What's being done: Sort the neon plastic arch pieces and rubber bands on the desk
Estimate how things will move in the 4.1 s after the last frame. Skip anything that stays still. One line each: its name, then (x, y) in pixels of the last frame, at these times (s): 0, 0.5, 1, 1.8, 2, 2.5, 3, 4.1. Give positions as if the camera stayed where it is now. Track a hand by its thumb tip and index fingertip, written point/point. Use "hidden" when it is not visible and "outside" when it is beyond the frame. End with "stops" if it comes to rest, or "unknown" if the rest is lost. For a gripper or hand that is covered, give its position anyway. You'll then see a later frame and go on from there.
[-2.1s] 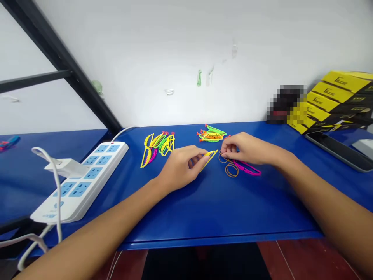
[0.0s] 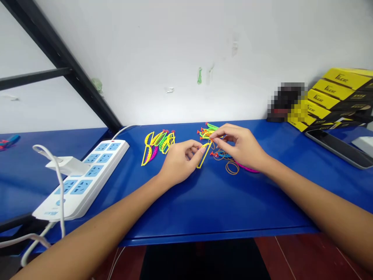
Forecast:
yellow plastic arch: (204, 155) (202, 154) (200, 151) hidden hidden hidden (169, 147) (202, 150)
green plastic arch: (163, 140) (163, 140) (163, 140) (163, 140) (163, 140) (165, 143) (167, 142) (200, 143)
yellow plastic arch: (171, 140) (171, 140) (171, 140) (171, 140) (175, 139) (180, 139) stops
left hand: (207, 150)/(205, 154) (206, 149)/(203, 153) (203, 144)/(200, 147) (166, 124)/(164, 129) (163, 135)/(159, 138) (171, 144)/(164, 142) (169, 144)/(165, 141) (208, 155)/(194, 152)
right hand: (213, 140)/(209, 143) (213, 142)/(207, 144) (208, 145)/(209, 141) (221, 137)/(221, 140) (222, 138)/(222, 141) (222, 140)/(221, 143) (220, 140)/(221, 142) (208, 142)/(213, 135)

